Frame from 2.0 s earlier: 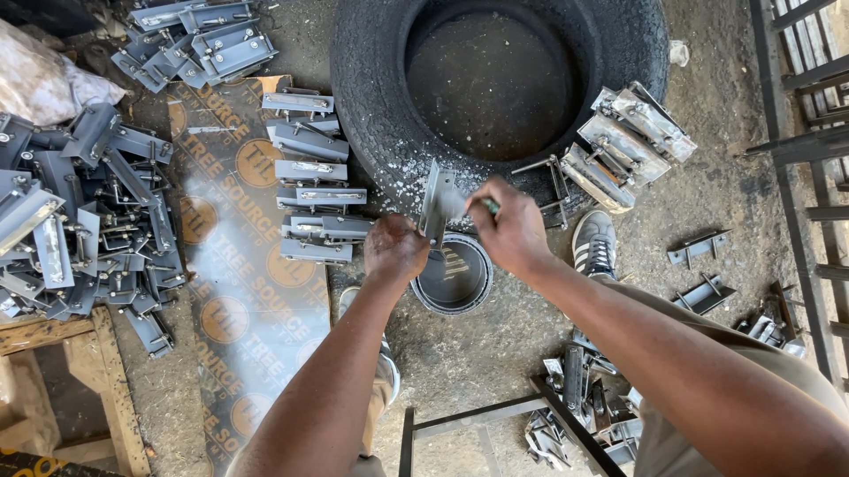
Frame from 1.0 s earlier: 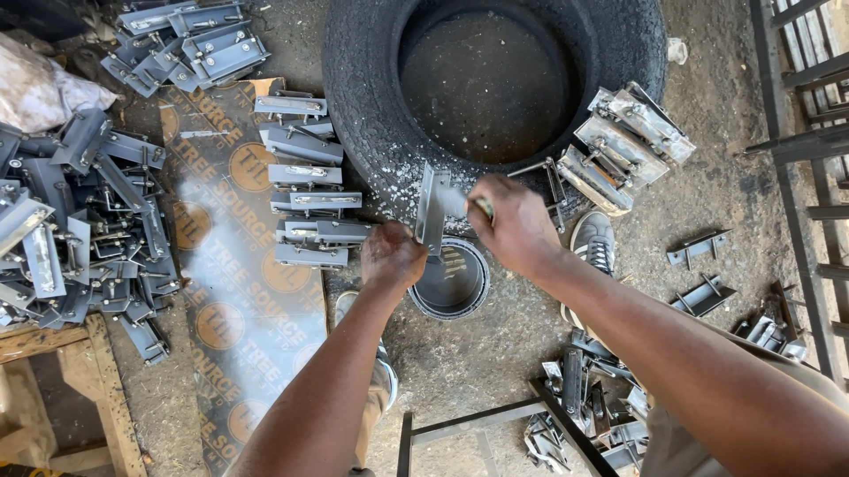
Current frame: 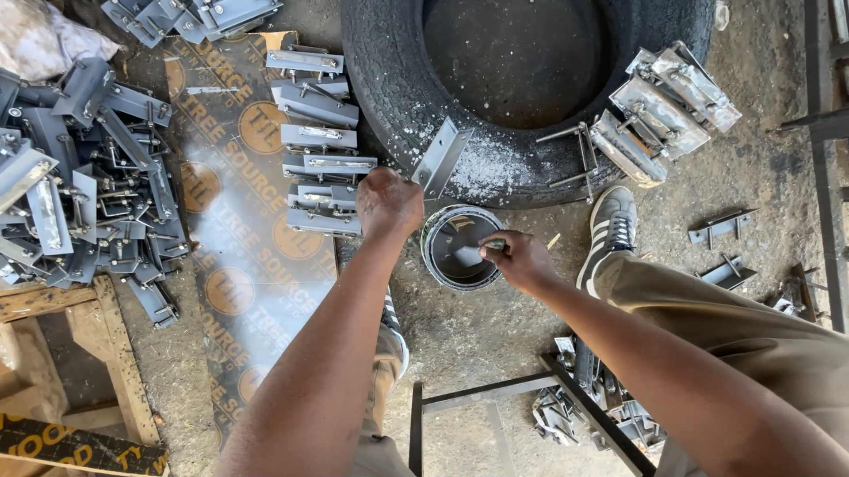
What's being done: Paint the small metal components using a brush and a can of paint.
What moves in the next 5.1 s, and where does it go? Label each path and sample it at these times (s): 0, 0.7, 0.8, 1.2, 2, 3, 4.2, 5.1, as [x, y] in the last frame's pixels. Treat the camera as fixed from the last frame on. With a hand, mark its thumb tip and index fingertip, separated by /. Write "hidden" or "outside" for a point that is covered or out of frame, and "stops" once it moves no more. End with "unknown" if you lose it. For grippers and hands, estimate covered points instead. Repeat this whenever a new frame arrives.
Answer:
gray metal angle bracket: [439, 159] [434, 157] [431, 158] [431, 149] [426, 159] [429, 158] [420, 159] [442, 168]
green-handled paintbrush: [486, 249] [499, 229] [521, 192] [460, 156] [459, 137] [491, 109] [492, 97] [506, 118]
left hand: [415, 185]/[412, 191] [401, 180]/[397, 190] [403, 178]/[395, 190] [400, 183]/[393, 192] [396, 185]/[397, 191] [396, 191]/[397, 197] [377, 177]/[384, 187] [419, 211]/[410, 214]
right hand: [482, 253]/[479, 247] [508, 224]/[507, 225] [541, 188]/[537, 190] [478, 152]/[474, 150] [476, 141]/[472, 137] [498, 112]/[495, 111] [505, 82]/[507, 86] [518, 104]/[520, 114]

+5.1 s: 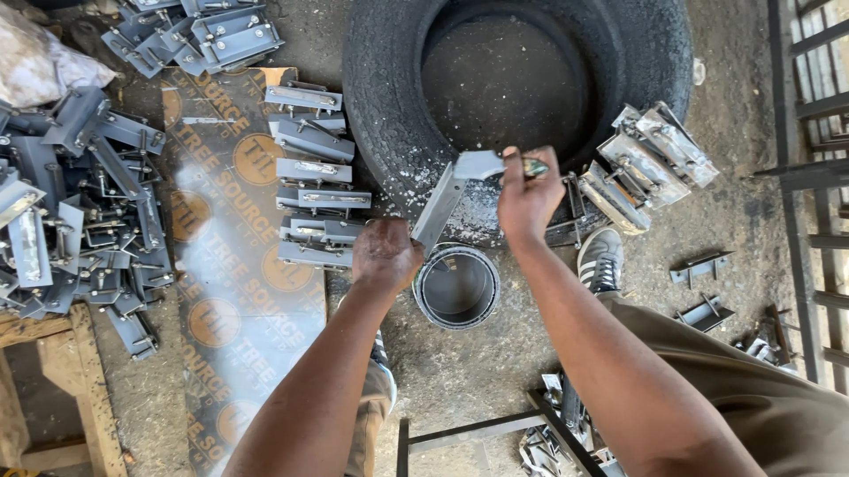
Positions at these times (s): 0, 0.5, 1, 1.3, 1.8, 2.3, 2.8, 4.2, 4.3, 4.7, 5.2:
gray metal angle bracket: [438, 208] [444, 208] [448, 212] [450, 208] [449, 210] [449, 208] [447, 208] [413, 175] stops
green-handled paintbrush: [501, 166] [503, 176] [475, 184] [459, 255] [461, 222] [467, 229] [470, 236] [478, 283] [470, 289] [463, 293] [493, 271]
left hand: [414, 250]/[405, 251] [425, 255]/[418, 256] [430, 258]/[422, 267] [429, 258]/[422, 263] [432, 250]/[417, 259] [425, 250]/[422, 261] [419, 252]/[414, 261] [388, 191]/[390, 193] stops
right hand: [514, 154]/[515, 163] [519, 164]/[516, 176] [476, 190]/[477, 185] [462, 287]/[456, 275] [463, 243]/[455, 233] [471, 230]/[473, 225] [465, 234]/[460, 238] [473, 285]/[473, 278] [468, 291]/[467, 284] [464, 294]/[462, 287] [505, 268]/[505, 268]

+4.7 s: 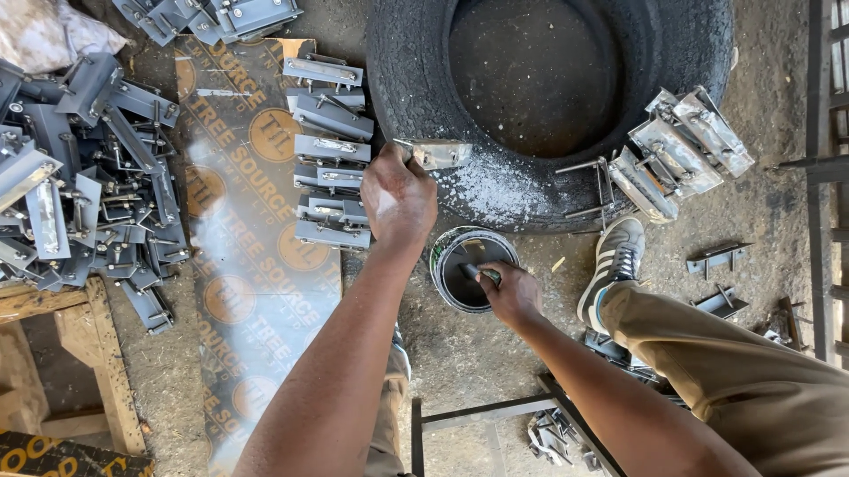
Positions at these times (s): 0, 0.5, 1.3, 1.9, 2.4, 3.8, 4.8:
green-handled paintbrush: [480, 276] [513, 255] [463, 169] [470, 176] [495, 169] [473, 178] [494, 260]
left hand: [413, 166]/[417, 172] [408, 169]/[415, 174] [391, 167]/[395, 179] [387, 178]/[391, 189] [388, 180]/[393, 189] [390, 177]/[393, 183] [395, 171]/[395, 172]
right hand: [481, 277]/[479, 271] [525, 253]/[524, 252] [483, 166]/[480, 164] [488, 170]/[484, 172] [507, 166]/[505, 171] [483, 170]/[485, 180] [497, 258]/[500, 259]

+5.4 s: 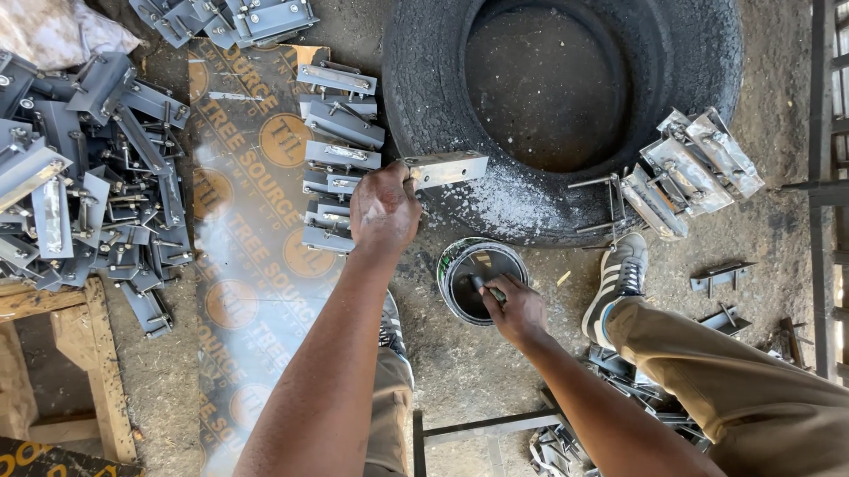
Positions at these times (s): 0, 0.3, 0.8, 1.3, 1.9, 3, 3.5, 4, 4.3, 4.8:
green-handled paintbrush: [488, 290] [488, 307] [540, 234] [554, 174] [510, 168] [554, 163] [552, 159] [524, 196] [520, 171] [521, 170]
left hand: [412, 184]/[410, 183] [415, 185]/[416, 182] [404, 199]/[407, 203] [403, 205]/[405, 210] [408, 198]/[413, 197] [409, 203]/[408, 207] [408, 204]/[409, 207] [408, 201]/[407, 205] [409, 205]/[411, 206] [405, 203]/[410, 199]
right hand: [485, 291]/[488, 288] [482, 310]/[482, 306] [564, 224]/[554, 234] [571, 164]/[564, 170] [528, 152]/[529, 161] [574, 145]/[567, 159] [571, 144]/[565, 156] [530, 185]/[530, 199] [540, 162]/[534, 168] [537, 161]/[534, 166]

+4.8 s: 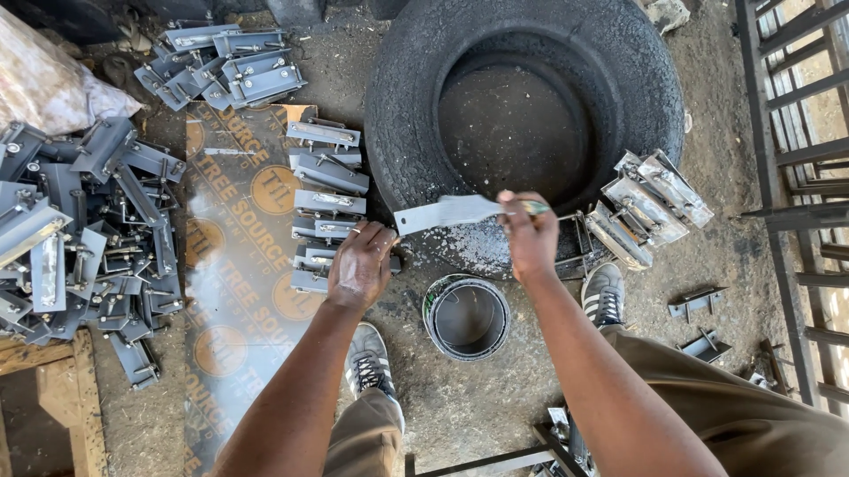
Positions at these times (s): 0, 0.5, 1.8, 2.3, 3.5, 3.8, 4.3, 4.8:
gray metal angle bracket: [430, 216] [429, 220] [419, 217] [411, 212] [410, 226] stops
green-handled paintbrush: [494, 208] [469, 213] [505, 213] [475, 253] [491, 182] [472, 196] [460, 213] [470, 185]
left hand: [389, 242]/[393, 238] [391, 245]/[391, 245] [384, 228]/[385, 237] [367, 231]/[379, 238] [366, 255]/[376, 251] stops
right hand: [507, 199]/[504, 204] [477, 203]/[477, 214] [514, 211]/[513, 214] [474, 253]/[472, 263] [495, 179]/[494, 183] [483, 195]/[478, 197] [472, 211]/[469, 216] [481, 183]/[478, 187]

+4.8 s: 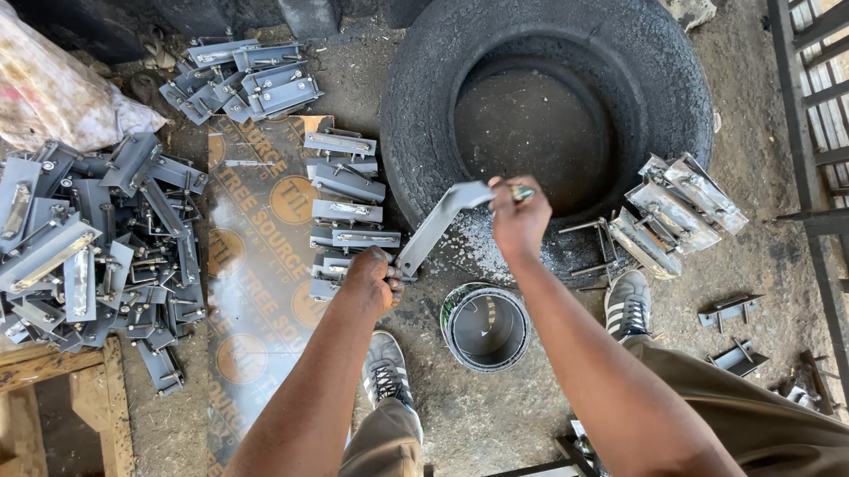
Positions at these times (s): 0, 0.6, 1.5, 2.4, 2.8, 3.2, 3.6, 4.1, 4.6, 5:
gray metal angle bracket: [424, 235] [423, 235] [429, 229] [467, 218] [520, 242] [532, 247] [528, 253] [529, 264] [531, 274] [530, 279]
green-handled paintbrush: [491, 193] [481, 217] [512, 314] [519, 324] stops
metal plate with two long bolts: [600, 252] [600, 252] [600, 252] [607, 239] [711, 260] [675, 261] [649, 274] [646, 312] [638, 320] [637, 329]
left hand: [385, 263]/[397, 262] [384, 263]/[396, 262] [388, 256]/[398, 255] [431, 226]/[436, 225] [463, 247]/[464, 239] [467, 232]/[475, 243] [467, 233]/[476, 245] [475, 235]/[481, 257] [490, 247]/[488, 256] [491, 247]/[491, 250]
right hand: [500, 188]/[498, 193] [487, 213]/[485, 219] [519, 320]/[515, 314] [605, 236]/[611, 235] [660, 238]/[672, 214] [622, 245]/[643, 222] [607, 256]/[625, 229] [594, 286]/[586, 227] [606, 305]/[574, 255] [604, 308]/[561, 269]

